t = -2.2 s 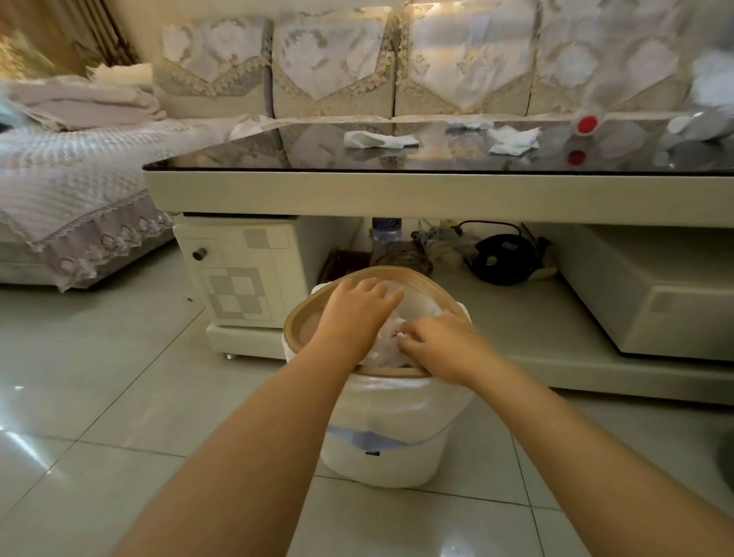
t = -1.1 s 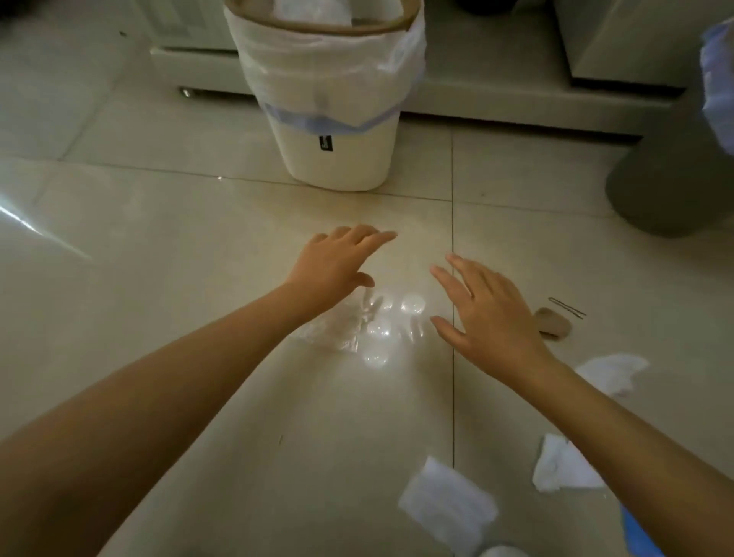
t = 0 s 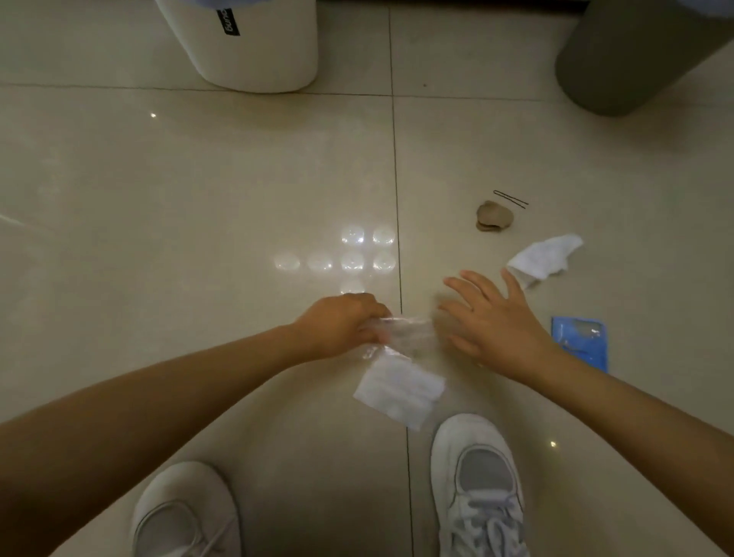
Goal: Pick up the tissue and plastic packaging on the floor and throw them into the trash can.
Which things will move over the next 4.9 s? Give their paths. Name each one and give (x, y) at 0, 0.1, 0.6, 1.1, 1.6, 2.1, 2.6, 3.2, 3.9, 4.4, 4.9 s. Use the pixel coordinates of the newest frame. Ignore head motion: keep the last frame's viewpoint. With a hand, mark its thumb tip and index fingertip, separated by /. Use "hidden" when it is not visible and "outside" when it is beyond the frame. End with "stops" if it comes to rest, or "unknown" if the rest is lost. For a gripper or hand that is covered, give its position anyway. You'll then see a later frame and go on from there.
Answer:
clear plastic bag: (399, 335) (419, 362) (431, 394) (406, 419) (439, 325) (491, 287) (490, 276) (465, 249) (454, 264) (472, 248) (484, 232)
flat white tissue: (399, 390) (399, 390) (399, 390) (436, 430) (482, 320) (546, 286) (540, 292) (518, 281) (499, 310) stops
folded white tissue: (496, 341) (496, 341) (496, 341) (489, 348) (574, 325) (573, 337) (570, 335) (556, 259) (528, 279) (522, 277) (512, 273)
blue plastic packet: (580, 341) (580, 341) (580, 341) (580, 341) (580, 341) (580, 341) (608, 362) (602, 264) (585, 268) (581, 273) (579, 265)
left hand: (388, 334)/(390, 317) (412, 355)/(420, 339) (440, 431)/(456, 358) (413, 401)/(413, 381) (462, 323)/(451, 317) (543, 277)/(538, 268) (525, 275)/(519, 254) (494, 233)/(514, 205) (485, 231)/(496, 211) (505, 212)/(525, 194) (510, 206)/(523, 180)
right hand: (461, 345)/(453, 311) (491, 353)/(487, 318) (500, 363)/(495, 327) (500, 354)/(486, 331) (580, 323)/(576, 314) (569, 346)/(607, 317) (556, 347)/(582, 319) (551, 261)/(543, 210) (515, 292)/(522, 238) (513, 279)/(515, 237) (510, 288)/(506, 245)

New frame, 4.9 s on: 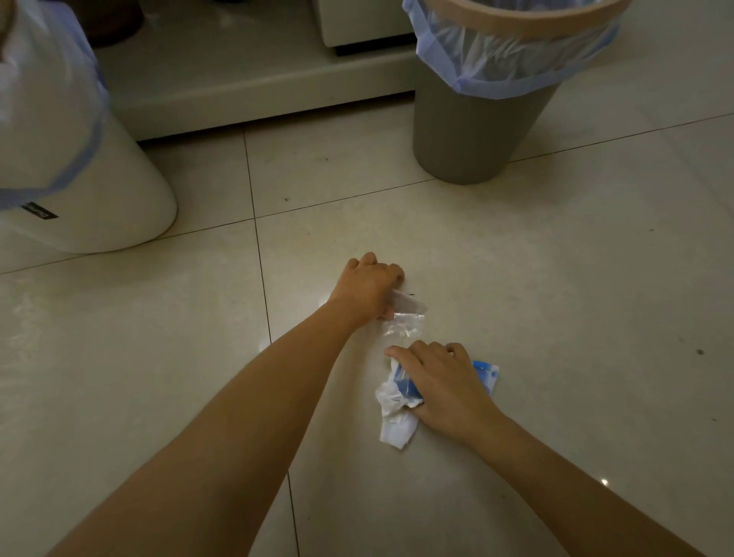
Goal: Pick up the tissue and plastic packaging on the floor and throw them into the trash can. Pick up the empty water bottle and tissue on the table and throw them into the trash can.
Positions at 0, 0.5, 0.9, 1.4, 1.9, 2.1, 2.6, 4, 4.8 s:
white trash can with tan rim: (69, 149) (69, 149) (69, 149) (69, 149) (69, 149) (69, 149) (69, 149) (229, 113) (283, 112)
gray-green trash can with blue liner: (493, 86) (493, 86) (493, 86) (493, 86) (493, 86) (493, 86) (493, 86) (493, 86) (492, 70)
clear plastic bag: (401, 316) (381, 330) (268, 269) outside hidden hidden hidden hidden hidden
folded white tissue: (392, 396) (384, 398) (322, 330) (162, 190) (39, 62) (46, 102) hidden (213, 59) (213, 59)
blue plastic packet: (453, 378) (451, 376) (368, 290) (37, 58) outside outside outside outside outside
left hand: (394, 304)/(401, 272) (373, 306)/(365, 301) (255, 255)/(254, 246) outside outside outside outside (235, 29)/(240, 61) (331, 8)/(325, 30)
right hand: (409, 401)/(390, 354) (409, 377)/(389, 361) (314, 299)/(298, 298) outside outside outside outside (256, 23)/outside outside

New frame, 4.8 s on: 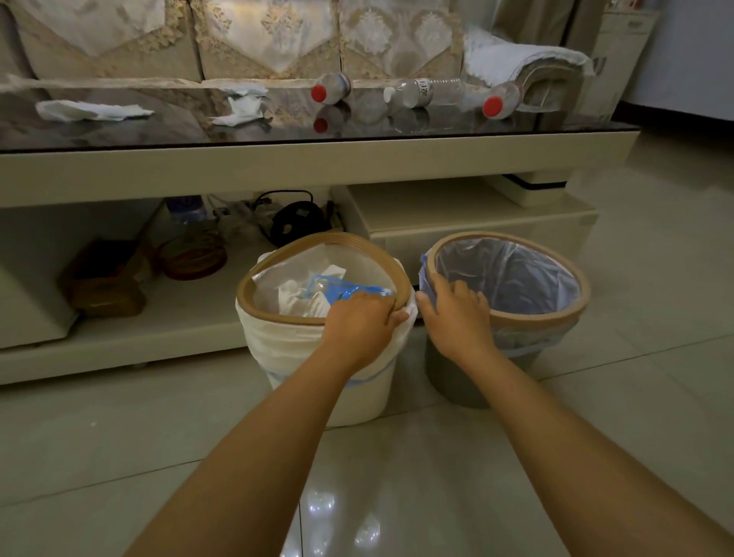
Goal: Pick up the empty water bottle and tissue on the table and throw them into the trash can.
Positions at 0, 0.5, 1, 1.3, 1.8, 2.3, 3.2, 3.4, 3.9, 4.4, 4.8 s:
white trash can with tan rim: (326, 331) (320, 333) (324, 348) stops
gray-green trash can with blue liner: (502, 316) (477, 315) (462, 321) stops
clear bottle with white cap: (424, 93) (424, 93) (424, 93) (424, 93) (424, 93) (424, 93) (396, 112) (381, 112) (388, 102) (430, 148) (434, 223)
red-capped bottle with red label: (505, 100) (505, 100) (505, 100) (505, 100) (505, 100) (505, 100) (468, 102) (463, 108) (453, 110) (477, 162) (484, 249)
left hand: (401, 305)/(390, 309) (408, 303)/(396, 265) (409, 185)/(403, 125) (410, 104)/(410, 41) (406, 81)/(408, 35) (445, 100)/(440, 64) (382, 101)/(396, 76) (376, 89)/(394, 79) (415, 91)/(373, 81) (458, 149)/(419, 126) (460, 226)/(413, 191)
right hand: (421, 289)/(431, 273) (404, 287)/(407, 272) (454, 176)/(453, 140) (453, 114)/(454, 70) (510, 87)/(501, 47) (525, 104)/(493, 73) (471, 120)/(461, 85) (467, 130)/(455, 89) (451, 118)/(453, 68) (477, 163)/(485, 101) (482, 222)/(494, 197)

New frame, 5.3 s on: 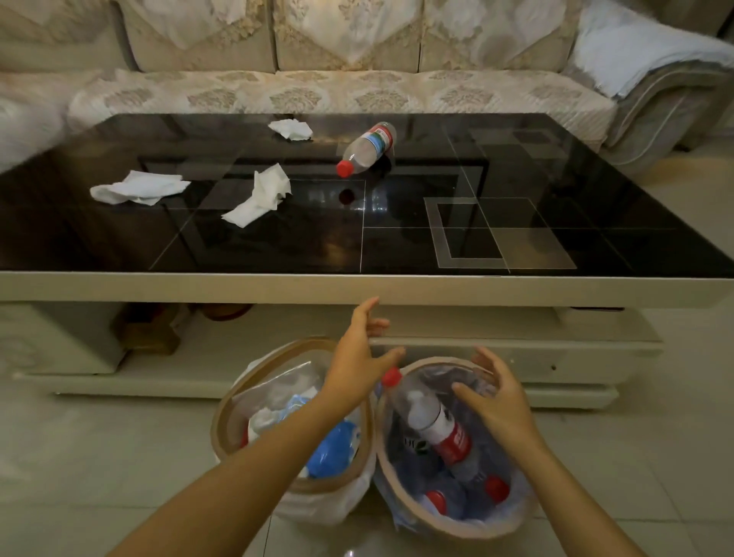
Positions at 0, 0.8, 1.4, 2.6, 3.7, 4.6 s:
red-capped bottle with red and blue label: (367, 149) (367, 149) (363, 150) (361, 236) (402, 401) (402, 401)
left hand: (404, 349)/(380, 296) (340, 214)/(321, 185) (348, 185)/(326, 159) (345, 276)/(334, 241) (218, 255)/(209, 222) (173, 191)/(143, 163)
right hand: (455, 387)/(472, 347) (361, 217)/(361, 178) (383, 175)/(356, 141) (342, 256)/(357, 210) (285, 265)/(282, 244) (221, 211)/(248, 173)

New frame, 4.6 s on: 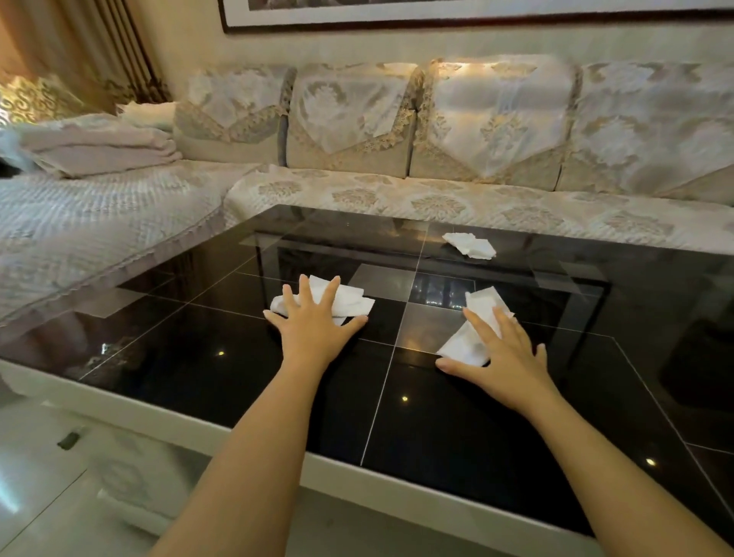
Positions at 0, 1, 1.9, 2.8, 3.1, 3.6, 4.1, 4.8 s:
wide folded white tissue: (325, 300) outside outside stops
long twisted white tissue: (478, 327) outside outside hidden hidden hidden hidden hidden
small crumpled white tissue: (469, 245) (469, 245) (469, 245) (469, 245) (469, 245) (454, 244) (494, 297) outside
left hand: (364, 315)/(335, 275) outside (559, 454)/(528, 380) (477, 297)/(453, 274) (477, 296)/(454, 272) (475, 294)/(453, 273) (486, 320)/(465, 300) outside
right hand: (440, 363)/(466, 308) outside (607, 526)/(589, 465) (460, 268)/(474, 239) (449, 255)/(461, 231) (459, 251)/(457, 248) (507, 309)/(501, 302) outside

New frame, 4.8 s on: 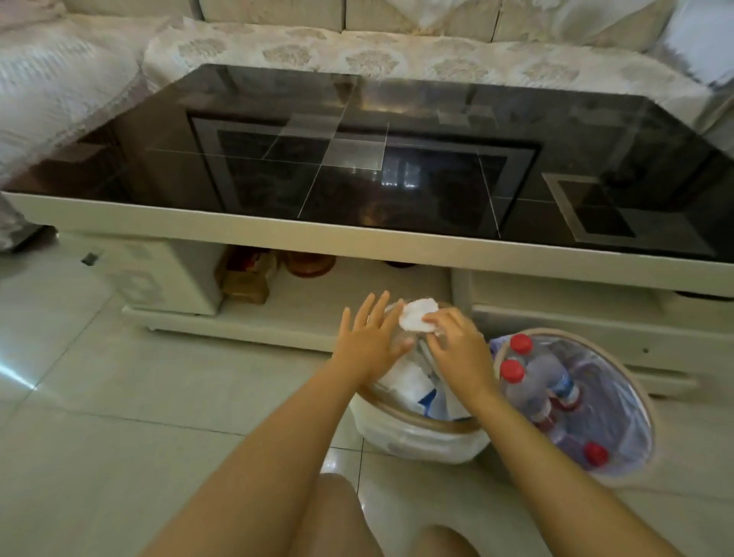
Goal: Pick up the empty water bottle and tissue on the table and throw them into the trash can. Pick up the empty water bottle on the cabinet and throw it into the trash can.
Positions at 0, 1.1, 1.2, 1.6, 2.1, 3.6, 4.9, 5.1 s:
small crumpled white tissue: (419, 315) (509, 373) (509, 373) (509, 373) hidden hidden hidden hidden
left hand: (413, 335)/(399, 298) (443, 401)/(443, 371) (474, 405)/(467, 368) unknown
right hand: (430, 331)/(426, 316) (529, 426)/(538, 377) (576, 447)/(581, 379) unknown

